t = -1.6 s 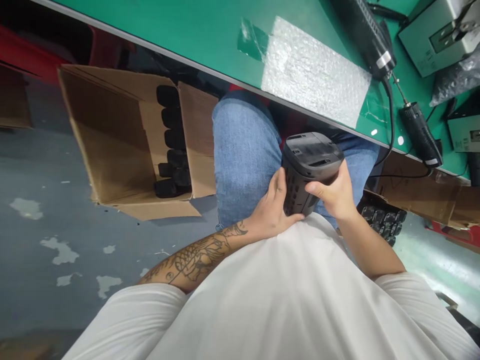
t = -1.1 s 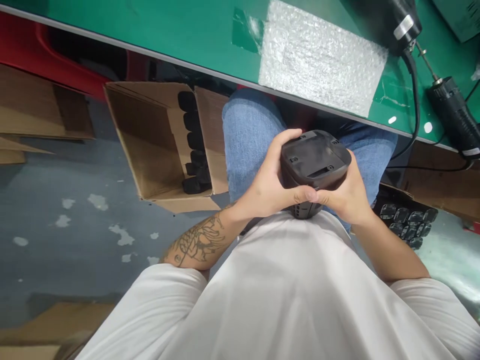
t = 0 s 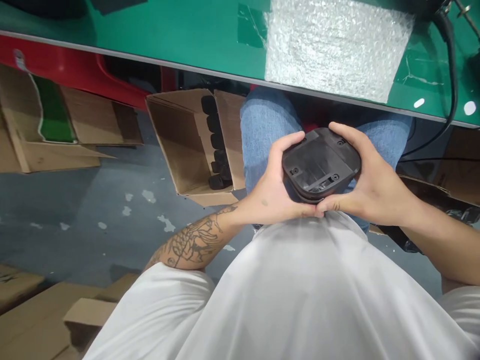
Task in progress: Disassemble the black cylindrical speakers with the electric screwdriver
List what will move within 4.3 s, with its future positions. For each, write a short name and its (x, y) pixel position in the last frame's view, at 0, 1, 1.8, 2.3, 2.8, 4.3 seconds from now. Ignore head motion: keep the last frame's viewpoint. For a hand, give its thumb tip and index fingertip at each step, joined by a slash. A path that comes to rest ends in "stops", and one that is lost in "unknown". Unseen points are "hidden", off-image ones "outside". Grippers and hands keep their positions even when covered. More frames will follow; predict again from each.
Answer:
black cylindrical speaker with slotted grille: (320, 167) (313, 162) (312, 165) (314, 166) (313, 162) (298, 169)
left hand: (323, 224)/(302, 133) (317, 185)/(287, 119) (296, 170)/(287, 119) (305, 183)/(302, 129) (307, 174)/(301, 122) unknown
right hand: (314, 217)/(324, 125) (307, 174)/(315, 110) (303, 167)/(310, 108) (304, 176)/(303, 122) (311, 169)/(327, 105) (314, 219)/(301, 167)

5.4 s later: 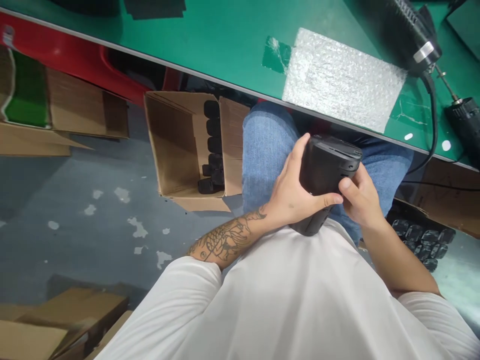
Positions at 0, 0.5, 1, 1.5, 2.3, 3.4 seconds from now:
black cylindrical speaker with slotted grille: (323, 182) (330, 186) (333, 189) (320, 183) (323, 177) (311, 132)
left hand: (340, 206)/(305, 132) (348, 202)/(318, 135) (353, 203)/(335, 137) (340, 184)/(315, 129) (333, 206)/(305, 158) (328, 164)/(301, 116)
right hand: (339, 182)/(332, 153) (344, 182)/(337, 161) (350, 184)/(355, 145) (330, 204)/(336, 161) (318, 214)/(334, 183) (337, 192)/(370, 142)

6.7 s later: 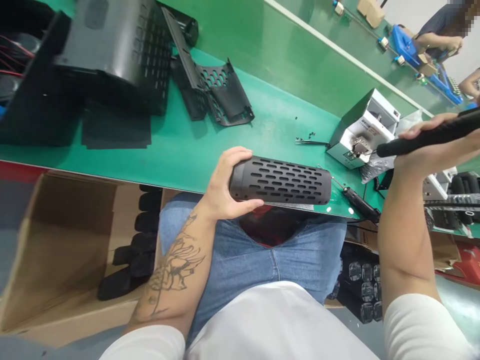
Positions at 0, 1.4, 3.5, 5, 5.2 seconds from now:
large black electric screwdriver: (435, 135) (395, 211) (401, 209) hidden (417, 125)
right hand: outside/(392, 120) (462, 244)/(383, 188) unknown

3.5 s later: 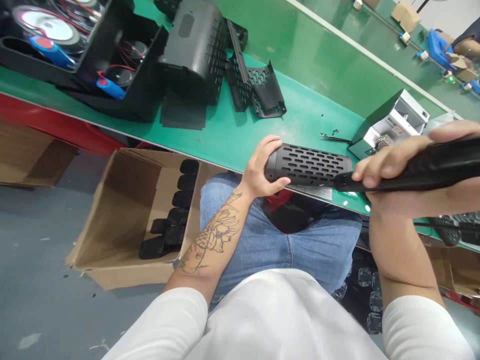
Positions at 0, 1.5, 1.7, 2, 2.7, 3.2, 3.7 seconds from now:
black cylindrical speaker with slotted grille: (309, 166) (310, 166) (309, 166) (309, 166) (297, 163) (289, 164) (286, 165)
large black electric screwdriver: (424, 168) hidden (447, 124) (440, 129) (340, 130) (338, 130) (348, 137)
left hand: (289, 186)/(281, 143) (293, 184)/(283, 142) (291, 184)/(282, 144) (292, 187)/(283, 143) (293, 186)/(286, 142) (292, 184)/(287, 142) (298, 190)/(282, 147)

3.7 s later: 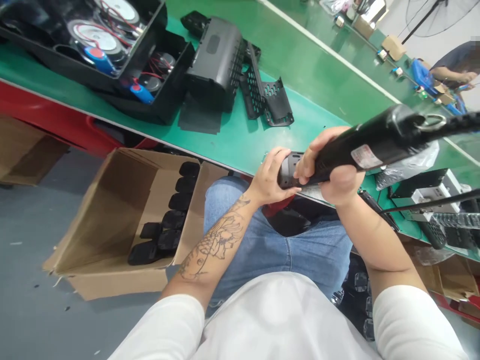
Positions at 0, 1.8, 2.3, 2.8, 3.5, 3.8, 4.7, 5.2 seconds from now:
black cylindrical speaker with slotted grille: (293, 170) (314, 168) (315, 168) (313, 168) (311, 169) (311, 168) (317, 170) (313, 169)
large black electric screwdriver: (364, 147) (435, 192) hidden hidden (416, 170) (416, 170) (436, 143) (402, 163)
left hand: (303, 194)/(290, 153) (340, 191)/(341, 187) (336, 187)/(339, 188) (325, 184)/(340, 174) (318, 185)/(342, 176) (317, 186)/(341, 176) (314, 153)/(320, 145) (310, 149)/(307, 157)
right hand: (347, 171)/(314, 156) outside/(475, 173) unknown

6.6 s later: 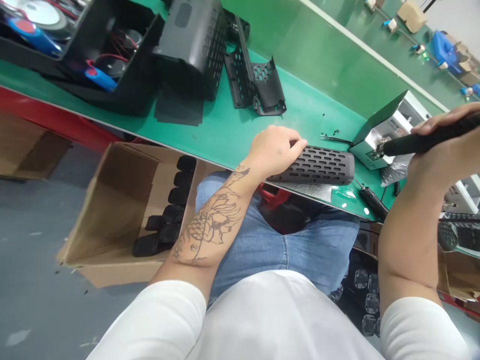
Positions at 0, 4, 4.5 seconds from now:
black cylindrical speaker with slotted grille: (312, 165) (257, 235) (280, 244)
left hand: (303, 141)/(301, 150) (228, 252)/(221, 222) (253, 252)/(249, 233)

